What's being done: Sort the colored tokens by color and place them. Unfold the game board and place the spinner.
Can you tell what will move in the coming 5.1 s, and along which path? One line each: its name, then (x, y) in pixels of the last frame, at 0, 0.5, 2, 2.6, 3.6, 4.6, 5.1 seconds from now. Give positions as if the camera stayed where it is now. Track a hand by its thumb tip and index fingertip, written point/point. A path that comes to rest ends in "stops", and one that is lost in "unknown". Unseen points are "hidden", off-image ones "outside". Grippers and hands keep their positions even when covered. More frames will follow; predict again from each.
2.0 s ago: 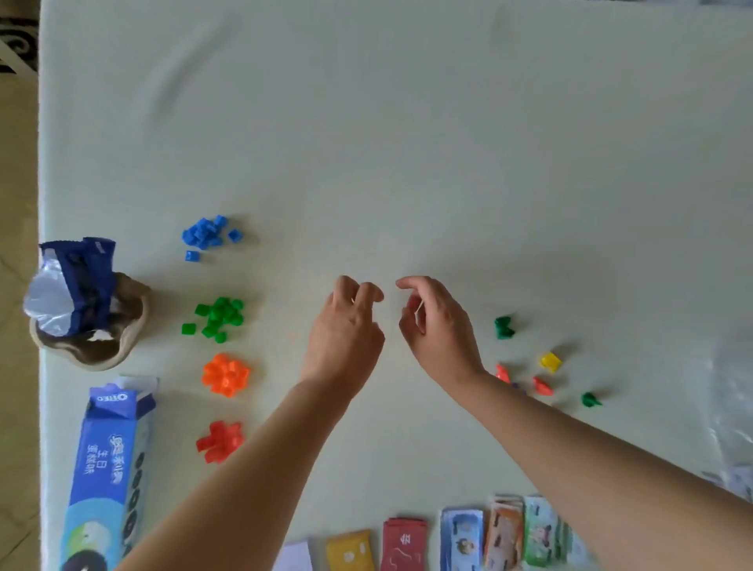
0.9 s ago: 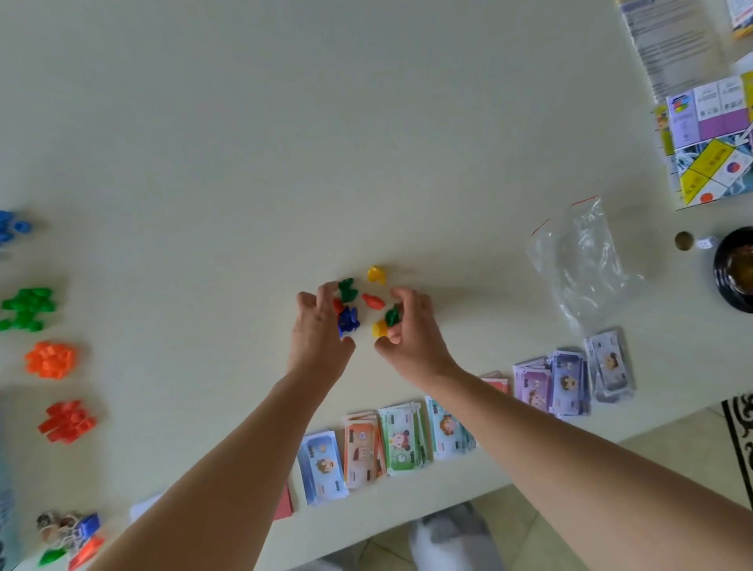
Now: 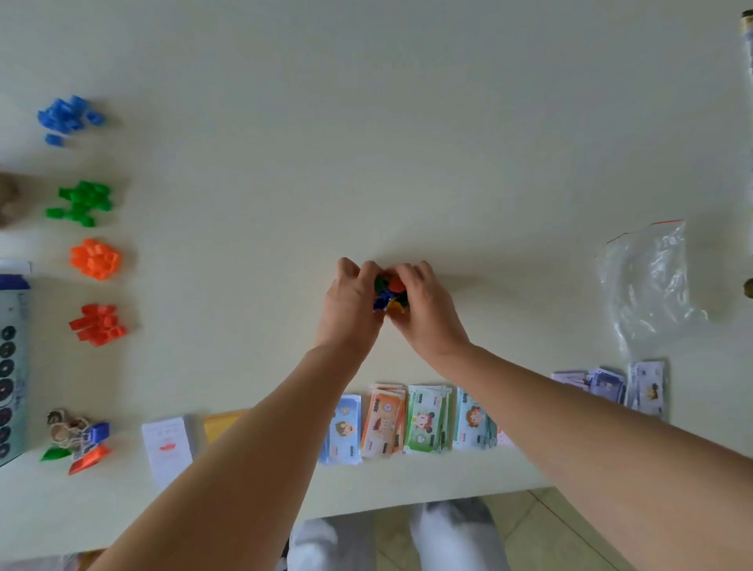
bunch of multicolored game pawns: (391, 294) (248, 340) (182, 356) (184, 359) (154, 368) stops
empty clear zip bag: (649, 286) (649, 286) (649, 286) (649, 286) (649, 286) (649, 286) (711, 289)
left hand: (376, 305)/(377, 271) (238, 358)/(233, 325) (159, 388)/(140, 348) (173, 381)/(148, 339) (347, 339)/(354, 296) (677, 302)/(623, 297) (719, 306)/(732, 305)
right hand: (392, 306)/(388, 276) (255, 349)/(244, 319) (191, 368)/(180, 335) (185, 354)/(168, 329) (461, 326)/(463, 286) (729, 361)/(704, 324) outside

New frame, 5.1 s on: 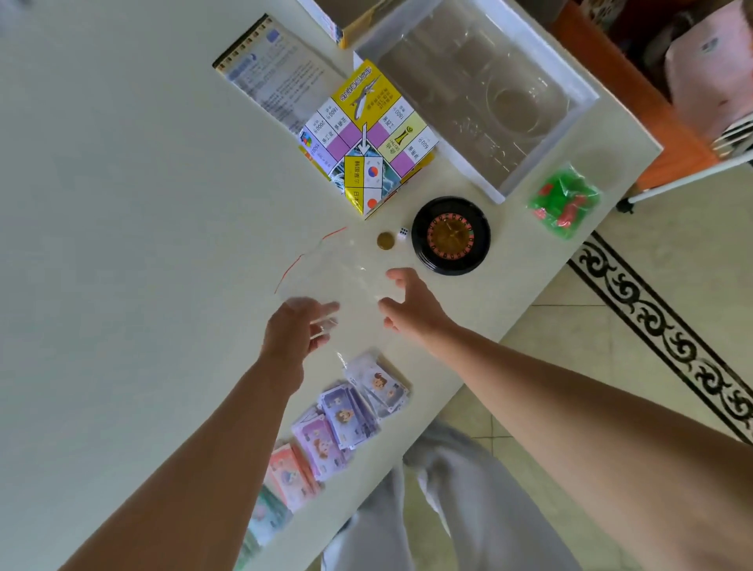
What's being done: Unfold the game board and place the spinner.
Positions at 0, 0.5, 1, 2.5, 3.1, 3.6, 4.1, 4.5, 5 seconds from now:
empty clear zip bag: (335, 283) (448, 216) (517, 220) (514, 209) stops
colorful folding paper game board: (367, 139) (367, 139) (367, 139) (356, 102) (222, 163) outside (50, 373) outside outside
left hand: (321, 309)/(322, 307) (422, 247)/(421, 255) (485, 239)/(488, 247) (361, 189)/(392, 196) (168, 269)/(192, 266) outside outside/(11, 422) outside outside
right hand: (382, 301)/(387, 273) (491, 233)/(490, 250) (563, 216)/(561, 209) (396, 103)/(385, 92) (232, 205)/(225, 188) outside (67, 301)/(44, 313) outside (66, 361)/outside

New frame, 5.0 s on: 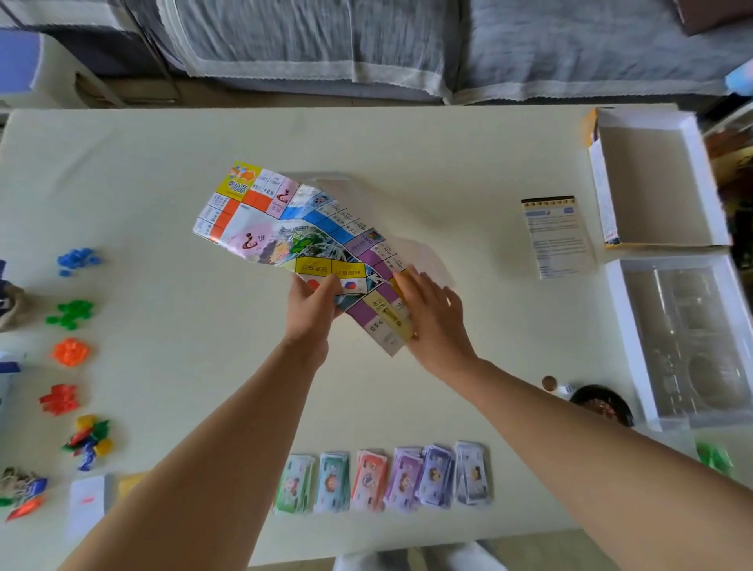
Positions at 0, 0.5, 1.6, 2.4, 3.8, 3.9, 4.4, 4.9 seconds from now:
colorful folding paper game board: (324, 247) (385, 190) (358, 250) (364, 270) (392, 272) (397, 266) (434, 258) (449, 259)
left hand: (339, 286)/(334, 267) (344, 266)/(327, 278) (332, 302)/(333, 305) (353, 302)/(356, 311) (318, 311)/(313, 312) (328, 302)/(327, 305) (397, 315)/(388, 310) (388, 313)/(396, 306)
right hand: (388, 320)/(397, 266) (459, 246)/(450, 248) (423, 336)/(417, 313) (412, 318)/(405, 311) (440, 321)/(445, 322) (483, 278)/(453, 293) (425, 353)/(426, 344) (479, 344)/(480, 332)

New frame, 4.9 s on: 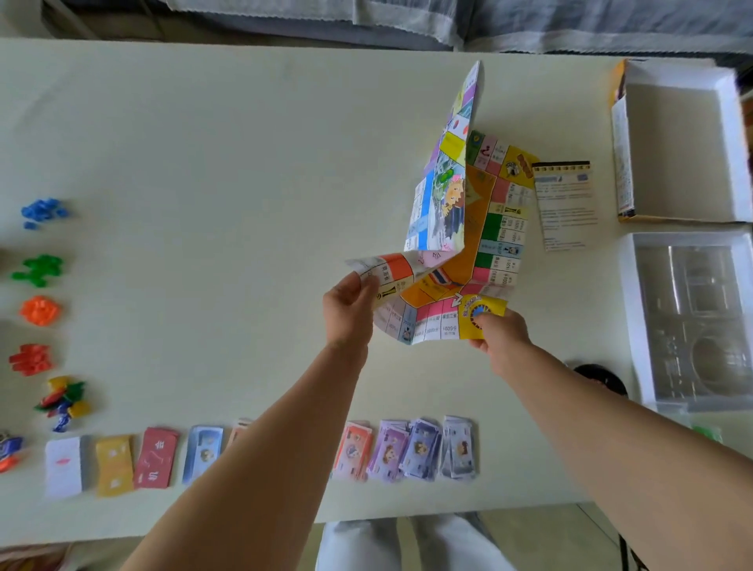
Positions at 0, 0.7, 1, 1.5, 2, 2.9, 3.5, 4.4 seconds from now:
colorful folding paper game board: (447, 224) (373, 226) (379, 215) (377, 207) (338, 205) (326, 237) (350, 223) (339, 228)
left hand: (375, 281)/(385, 274) (289, 324)/(284, 325) (327, 313)/(320, 315) (308, 303)/(309, 302) (296, 338)/(296, 336) (324, 309)/(303, 288) (338, 297)/(317, 267) (338, 260)/(327, 186)
right hand: (474, 318)/(475, 306) (470, 311)/(475, 311) (399, 315)/(396, 329) (360, 317)/(363, 312) (408, 284)/(429, 261) (438, 287)/(445, 279) (434, 276)/(471, 240) (362, 259)/(371, 185)

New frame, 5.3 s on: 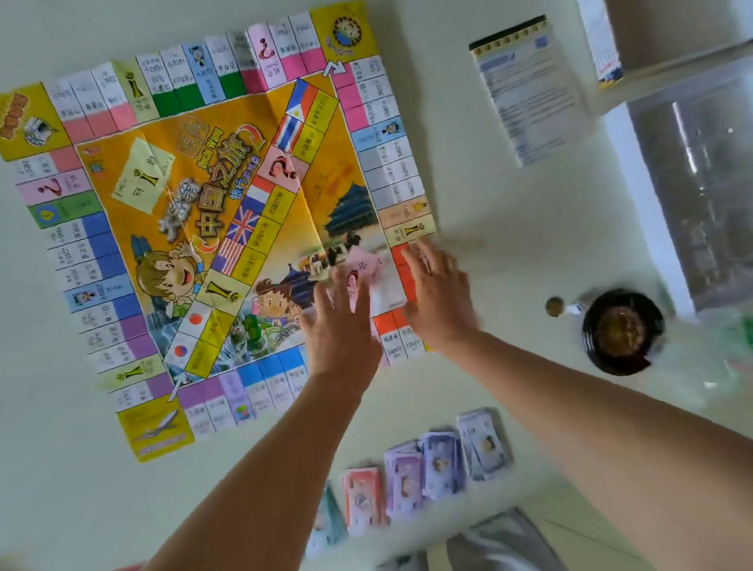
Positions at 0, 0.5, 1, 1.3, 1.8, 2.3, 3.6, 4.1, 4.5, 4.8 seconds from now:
empty clear zip bag: (706, 353) (706, 353) (735, 351) (724, 347) (713, 345) stops
black roulette spinner: (622, 332) (622, 332) (634, 334) (623, 332) (597, 311) (437, 262) (236, 217) stops
small white die: (575, 308) (575, 308) (575, 308) (575, 308) (575, 308) (575, 308) (575, 308) (575, 308) (569, 308) (564, 281)
left hand: (372, 329)/(365, 269) (390, 324)/(366, 290) (601, 352)/(568, 341) (581, 349)/(573, 341) (549, 333)/(547, 324) (358, 294)/(343, 289) (273, 344)/(247, 282) (406, 332)/(406, 281) (438, 337)/(424, 282) (446, 327)/(425, 287)
right hand: (407, 300)/(405, 241) (517, 317)/(507, 303) (685, 359)/(680, 332) (681, 349)/(668, 327) (659, 304)/(658, 289) (465, 270)/(473, 282) (294, 253)/(301, 218) (499, 299)/(484, 281) (567, 306)/(573, 288) (554, 280)/(552, 275)

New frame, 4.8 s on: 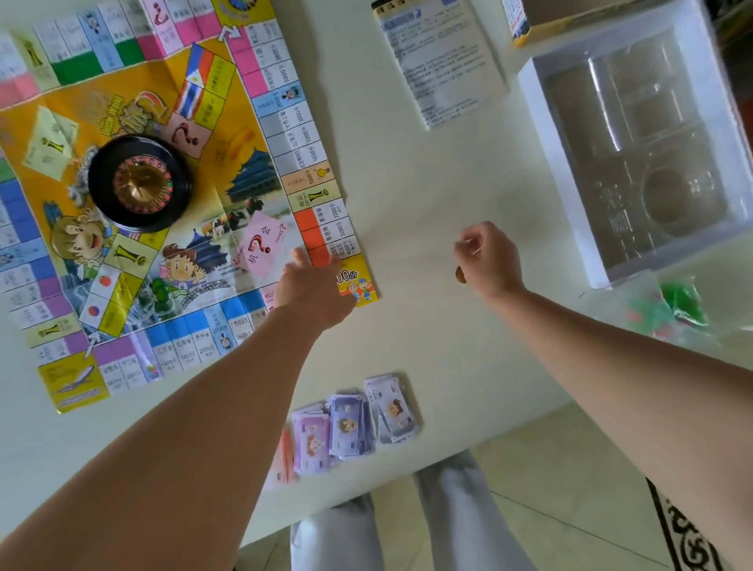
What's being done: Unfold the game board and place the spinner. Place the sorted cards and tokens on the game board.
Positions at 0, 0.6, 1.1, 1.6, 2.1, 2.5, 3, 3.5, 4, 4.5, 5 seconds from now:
small white die: (469, 245) (201, 224) (194, 221) (185, 223) (185, 223) (185, 223) hidden hidden hidden hidden hidden
left hand: (348, 291)/(334, 253) (178, 308)/(177, 264) (179, 312)/(176, 265) (176, 315)/(166, 284) (126, 539)/(141, 517) outside outside outside outside outside outside
right hand: (460, 244)/(461, 240) (190, 226)/(203, 220) (194, 212)/(197, 181) (204, 268)/(198, 254) (133, 490)/(129, 488) outside outside outside outside outside outside

